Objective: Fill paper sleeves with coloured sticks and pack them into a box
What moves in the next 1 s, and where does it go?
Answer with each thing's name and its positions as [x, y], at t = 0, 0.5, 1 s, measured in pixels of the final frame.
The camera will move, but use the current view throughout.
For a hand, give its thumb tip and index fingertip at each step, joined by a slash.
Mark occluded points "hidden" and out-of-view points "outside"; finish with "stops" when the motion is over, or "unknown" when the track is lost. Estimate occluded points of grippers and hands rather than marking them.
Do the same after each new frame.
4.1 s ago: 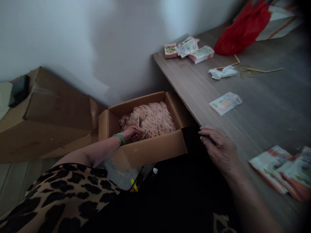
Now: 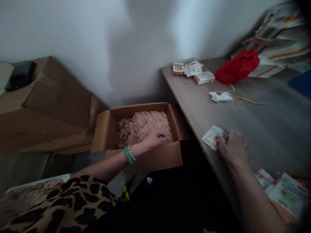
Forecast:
white printed paper sleeve: [214, 137] [217, 145] hidden
right hand: [219, 137]/[223, 134] [222, 140]/[225, 141] unknown

